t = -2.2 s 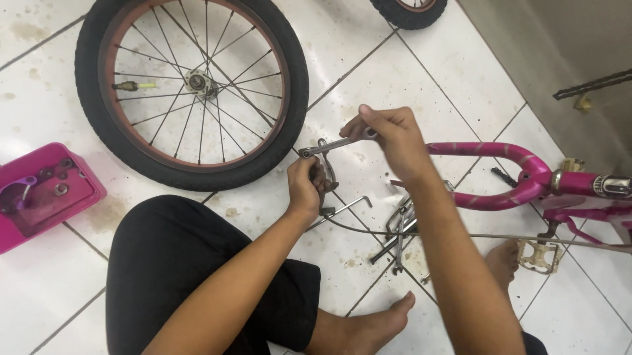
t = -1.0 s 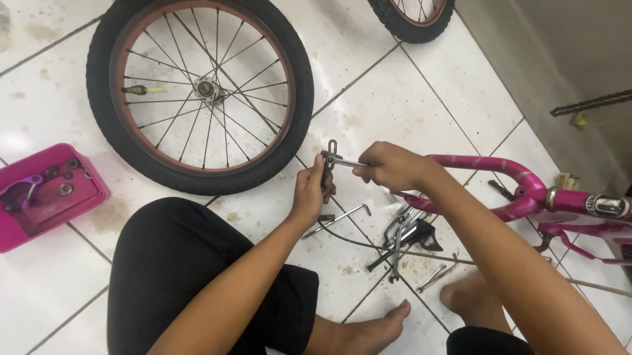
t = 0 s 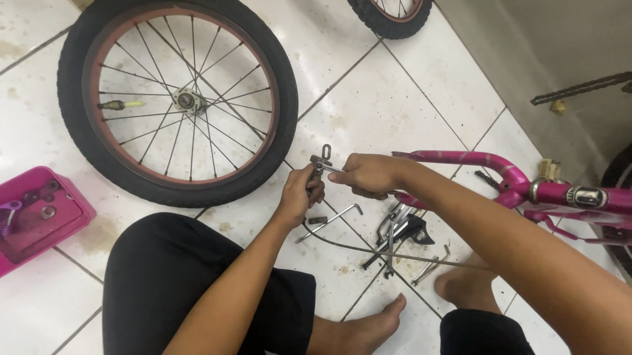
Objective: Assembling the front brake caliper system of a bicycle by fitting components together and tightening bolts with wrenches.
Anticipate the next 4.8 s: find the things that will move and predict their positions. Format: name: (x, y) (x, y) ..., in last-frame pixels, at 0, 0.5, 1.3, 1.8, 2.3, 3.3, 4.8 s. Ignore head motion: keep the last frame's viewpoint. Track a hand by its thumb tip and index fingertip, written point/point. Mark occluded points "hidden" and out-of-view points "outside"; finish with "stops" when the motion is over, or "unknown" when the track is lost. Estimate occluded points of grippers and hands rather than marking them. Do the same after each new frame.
silver combination wrench: (336, 171) (341, 181) (330, 174) (322, 170) (346, 176) (345, 147) (356, 173)
left hand: (312, 162)/(308, 189) (321, 170)/(311, 193) (321, 155)/(312, 188) (313, 153)/(314, 184) (332, 167)/(339, 184) (327, 171)/(325, 187) (338, 180)/(320, 200)
right hand: (333, 175)/(364, 196) (340, 182)/(362, 208) (328, 174)/(337, 211) (317, 168)/(323, 207) (332, 155)/(353, 186) (346, 144)/(348, 141) (356, 170)/(387, 190)

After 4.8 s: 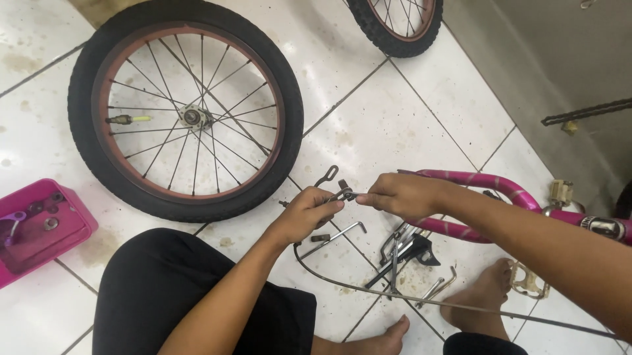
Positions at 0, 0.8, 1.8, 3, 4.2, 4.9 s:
silver combination wrench: (361, 196) (356, 195) (350, 154) (338, 175) (340, 196) (362, 204)
metal brake caliper with cable: (328, 200) (326, 206) (311, 190) (300, 188) (325, 189) (336, 197)
left hand: (344, 203)/(325, 223) (342, 208)/(331, 229) (314, 169)/(308, 206) (290, 162)/(296, 196) (326, 180)/(338, 179) (316, 156)/(322, 146)
right hand: (362, 193)/(393, 215) (356, 196)/(380, 200) (425, 96)/(401, 132) (411, 163)/(393, 191) (326, 205)/(336, 200) (345, 209)/(343, 209)

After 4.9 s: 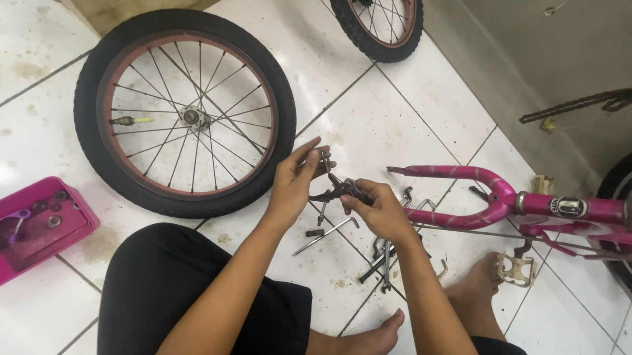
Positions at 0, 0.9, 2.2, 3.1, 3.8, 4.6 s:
silver combination wrench: (359, 194) (369, 192) (358, 192) (352, 230) stops
metal brake caliper with cable: (335, 187) (343, 195) (342, 188) (345, 195) stops
small dark brake pad: (315, 233) (315, 233) (315, 233) (315, 233) (319, 228) (285, 198)
left hand: (316, 148)/(321, 141) (307, 169)/(291, 150) (299, 199)/(294, 194) (299, 197)/(298, 193) (299, 210)/(303, 203) (277, 208)/(278, 187)
right hand: (344, 200)/(342, 200) (359, 194)/(353, 189) (358, 198)/(356, 191) (338, 236)/(336, 226) (319, 233)/(322, 227) (286, 204)/(293, 198)

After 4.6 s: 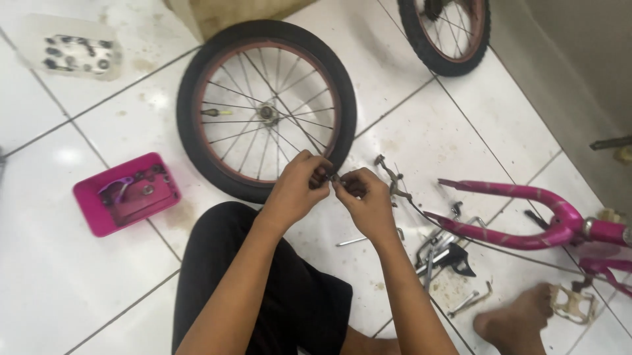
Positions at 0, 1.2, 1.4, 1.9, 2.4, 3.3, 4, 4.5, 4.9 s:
small dark brake pad: (335, 180) (172, 210) (180, 203) (274, 183) (389, 202) (416, 235) stops
left hand: (327, 187)/(330, 168) (167, 240)/(155, 226) (152, 220)/(165, 206) (261, 178)/(274, 172) (391, 193)/(395, 189) (425, 230)/(424, 226) (426, 226)/(426, 221) (426, 229)/(427, 225) (429, 231)/(429, 225)
right hand: (335, 186)/(342, 183) (172, 218)/(183, 208) (177, 210)/(188, 202) (273, 190)/(279, 182) (399, 206)/(396, 201) (425, 233)/(416, 232) (424, 231)/(418, 227) (420, 240)/(417, 230) (420, 236)/(417, 226)

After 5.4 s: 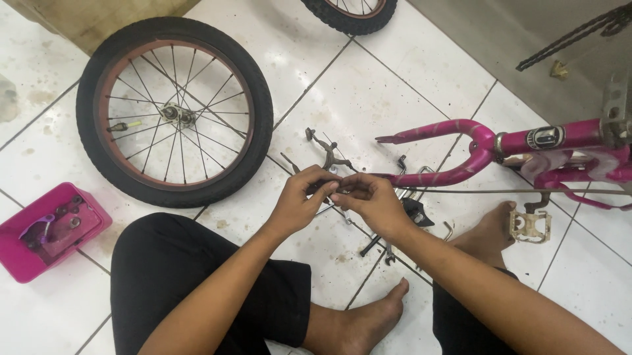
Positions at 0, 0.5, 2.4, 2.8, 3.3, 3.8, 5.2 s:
small dark brake pad: (334, 194) (335, 195) (312, 186) (318, 183) (327, 183) (332, 189) (328, 193)
left hand: (336, 181)/(340, 177) (400, 283)/(391, 302) (470, 338)/(467, 340) (292, 176)/(292, 168) (323, 177)/(332, 175) (330, 182)/(334, 183) (330, 183)/(331, 182)
right hand: (332, 201)/(338, 186) (338, 204)/(337, 195) (314, 197)/(320, 180) (318, 195)/(323, 182) (327, 194)/(333, 182) (338, 193)/(340, 181) (336, 194)/(336, 187)

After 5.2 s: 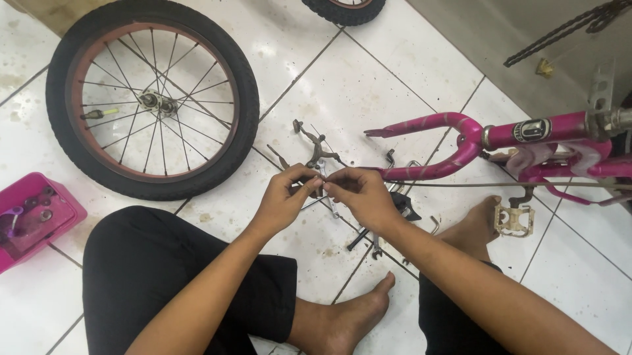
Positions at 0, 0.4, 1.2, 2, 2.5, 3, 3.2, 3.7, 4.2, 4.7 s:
small dark brake pad: (319, 188) (314, 185) (316, 189) (288, 177) (265, 168) (265, 165) (267, 166) (262, 160) (262, 157) (256, 156)
left hand: (321, 179)/(322, 178) (314, 175)/(318, 175) (319, 179)/(322, 172) (290, 162)/(291, 166) (266, 154)/(267, 157) (266, 155)/(266, 158) (267, 155)/(267, 156) (260, 146)/(264, 150) (259, 144)/(263, 149) (254, 140)/(259, 144)
right hand: (327, 190)/(327, 183) (328, 191)/(327, 181) (323, 189)/(323, 186) (326, 181)/(325, 182) (306, 189)/(300, 186) (296, 191)/(290, 191) (294, 190)/(289, 189) (287, 176)/(283, 161) (297, 175)/(294, 167) (283, 174)/(282, 164)

